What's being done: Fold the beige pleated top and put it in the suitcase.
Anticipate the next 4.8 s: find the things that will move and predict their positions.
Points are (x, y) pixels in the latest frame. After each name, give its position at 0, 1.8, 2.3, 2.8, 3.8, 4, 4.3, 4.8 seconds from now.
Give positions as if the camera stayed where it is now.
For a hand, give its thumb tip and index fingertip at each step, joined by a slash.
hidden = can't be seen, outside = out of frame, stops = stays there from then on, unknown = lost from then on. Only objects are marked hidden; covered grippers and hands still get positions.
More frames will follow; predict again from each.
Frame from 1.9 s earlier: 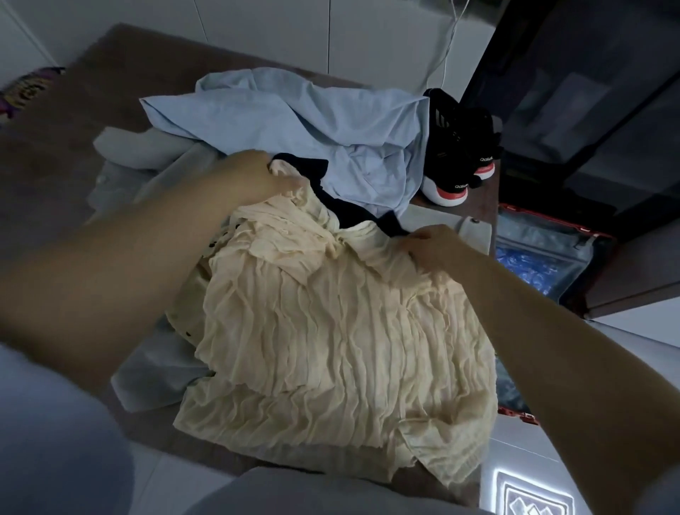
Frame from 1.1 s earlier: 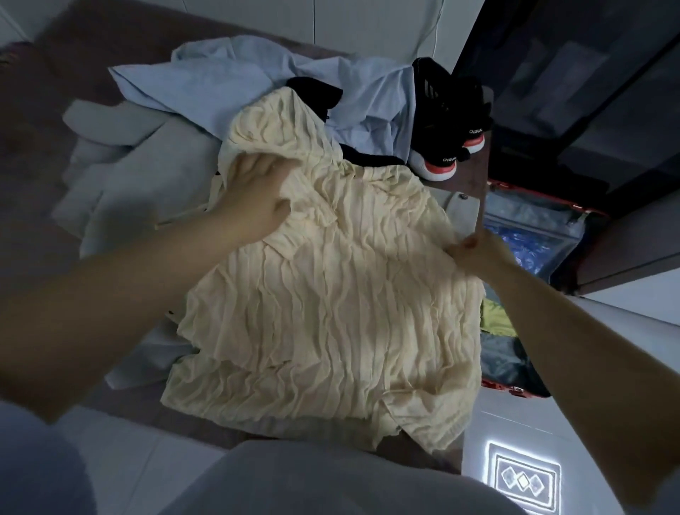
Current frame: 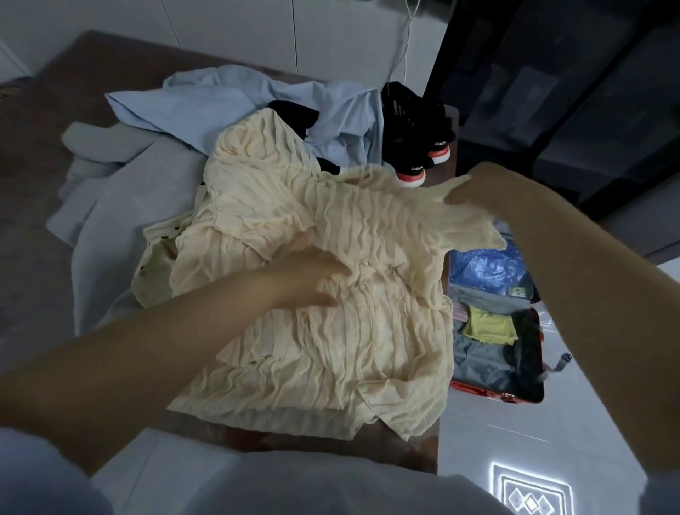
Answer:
beige pleated top: (319, 287) (308, 280) (315, 268) (310, 318) (309, 325) (309, 329) (311, 319) (311, 315)
left hand: (343, 290)/(353, 259) (262, 119)/(255, 114) (170, 88)/(178, 81) (200, 348)/(222, 325) (227, 316)/(207, 298) (258, 294)/(231, 242) (244, 253)/(226, 230) (233, 241)/(223, 215)
right hand: (429, 200)/(444, 199) (395, 160)/(403, 152) (421, 130)/(418, 115) (410, 387)/(409, 339) (392, 431)/(372, 431) (361, 424)/(368, 431) (251, 381)/(245, 348) (204, 389)/(198, 351)

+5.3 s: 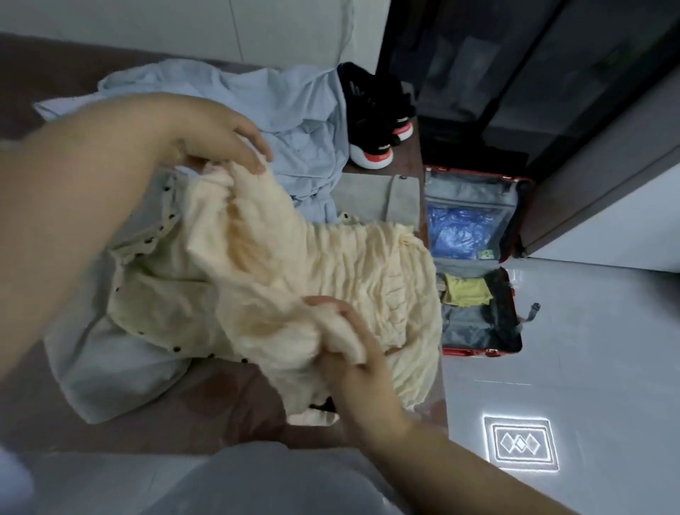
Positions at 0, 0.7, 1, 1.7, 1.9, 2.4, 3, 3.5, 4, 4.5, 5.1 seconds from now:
beige pleated top: (324, 287) (375, 318) (371, 319) (355, 277) (349, 280) (362, 252) (366, 328) (361, 328) (409, 330) (557, 318) (484, 276)
left hand: (270, 172)/(273, 165) (356, 229)/(348, 207) (322, 246)/(300, 221) (306, 197)/(283, 186) (314, 206)/(276, 193) (311, 218)/(307, 175) (313, 345)/(328, 318) (331, 332)/(293, 297) (386, 321)/(383, 310) (532, 300)/(524, 293) (466, 258)/(448, 261)
right hand: (319, 349)/(301, 314) (428, 376)/(440, 374) (433, 368)/(445, 339) (390, 224)/(406, 196) (363, 230)/(382, 197) (394, 207)/(394, 185) (399, 330)/(394, 299) (383, 320)/(425, 279) (420, 330)/(424, 306) (579, 316)/(552, 311) (502, 272)/(499, 270)

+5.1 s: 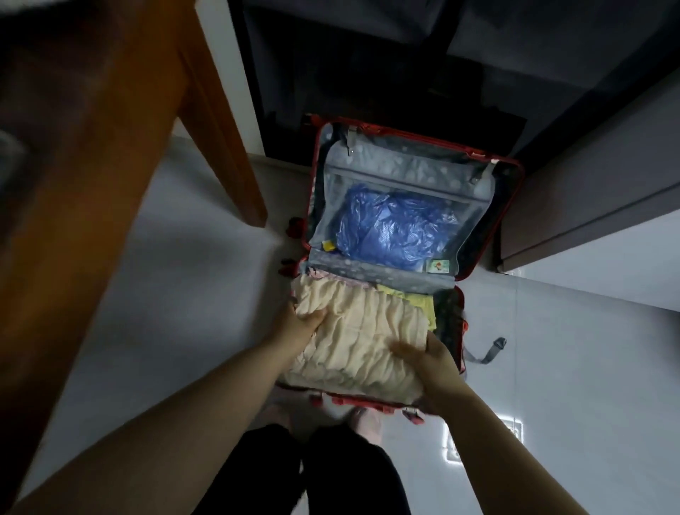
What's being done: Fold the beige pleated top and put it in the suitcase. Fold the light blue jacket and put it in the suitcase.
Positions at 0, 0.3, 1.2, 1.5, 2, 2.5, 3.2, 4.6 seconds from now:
beige pleated top: (359, 340) (409, 304) stops
left hand: (335, 301)/(317, 296) (387, 286)/(372, 281) (347, 315)/(341, 287) outside/(286, 395) unknown
right hand: (389, 340)/(399, 326) (423, 306)/(434, 302) (392, 332)/(404, 301) (373, 426)/(368, 348) outside unknown

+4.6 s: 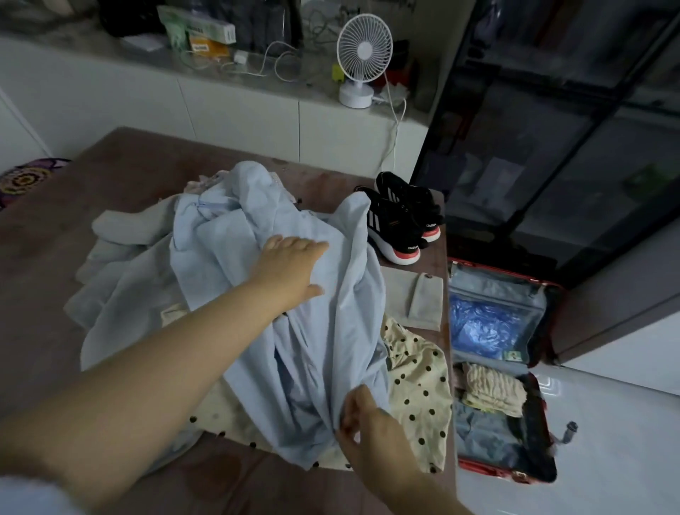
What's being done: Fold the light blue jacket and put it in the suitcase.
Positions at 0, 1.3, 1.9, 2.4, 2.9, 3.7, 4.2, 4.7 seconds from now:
light blue jacket: (292, 297) (292, 307) (297, 326) (287, 332) (289, 331) (322, 317) (320, 283) (292, 330)
left hand: (313, 283)/(316, 254) (339, 341)/(344, 339) (299, 337)/(292, 311) (187, 384)/(180, 352) (244, 328)/(229, 311) (330, 358)/(295, 298) unknown
right hand: (341, 424)/(341, 410) (336, 256)/(370, 240) (354, 328)/(384, 298) (318, 309)/(335, 264) (316, 294)/(339, 258) (471, 346)/(471, 342) (451, 372)/(445, 362) (413, 426)/(431, 393)

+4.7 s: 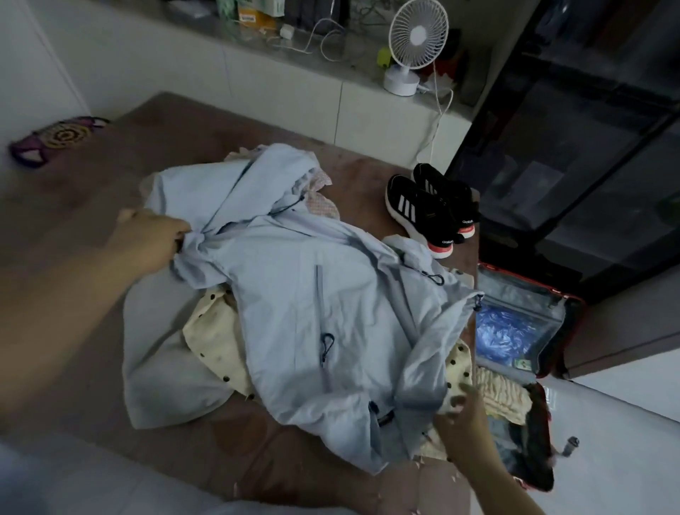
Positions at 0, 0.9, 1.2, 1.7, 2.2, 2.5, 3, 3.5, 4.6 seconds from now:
light blue jacket: (324, 308) (296, 308) (304, 305) (291, 321) (294, 319) (284, 332) (286, 329) (275, 332) (308, 317)
left hand: (170, 247)/(183, 253) (141, 282)/(139, 285) (175, 191)/(174, 189) (118, 250)/(116, 251) (232, 198)/(223, 186) (326, 246)/(321, 209) (292, 232)/(292, 229) (222, 202)/(221, 197) (274, 139)/(273, 132)
right hand: (435, 415)/(455, 386) (400, 284)/(401, 260) (411, 321)/(417, 325) (371, 265)/(377, 266) (374, 234)/(372, 235) (315, 357)/(305, 356) (340, 283)/(337, 292) (312, 297)/(330, 303) (420, 267)/(424, 263)

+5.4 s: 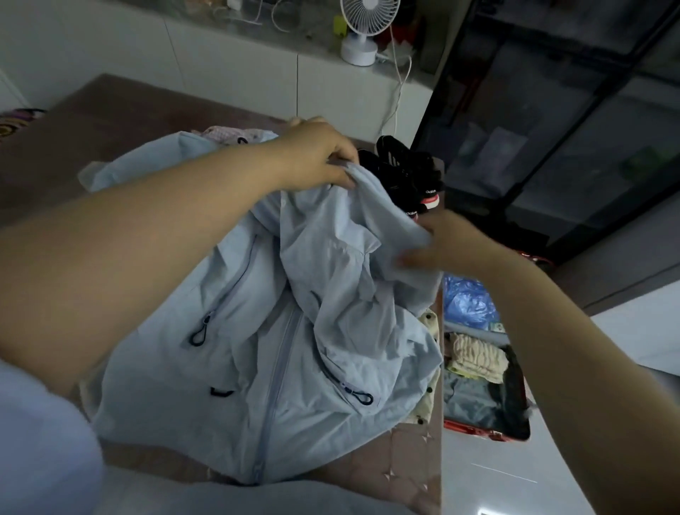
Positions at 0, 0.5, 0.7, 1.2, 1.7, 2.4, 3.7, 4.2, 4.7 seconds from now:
light blue jacket: (282, 313) (308, 304) (287, 307) (288, 305) (281, 284) (268, 292) (268, 293) (265, 300) (250, 297)
left hand: (358, 177)/(359, 170) (376, 179)/(379, 130) (273, 202)/(266, 151) (190, 245)/(175, 223) (152, 144)/(140, 153) (143, 172)/(150, 153) (279, 154)/(290, 145) (219, 142)/(231, 117) (247, 107)/(275, 123)
right hand: (393, 258)/(401, 233) (517, 196)/(523, 185) (423, 264)/(438, 249) (369, 316)/(387, 297) (402, 339)/(419, 325) (308, 189)/(323, 188) (312, 179)/(332, 153) unknown

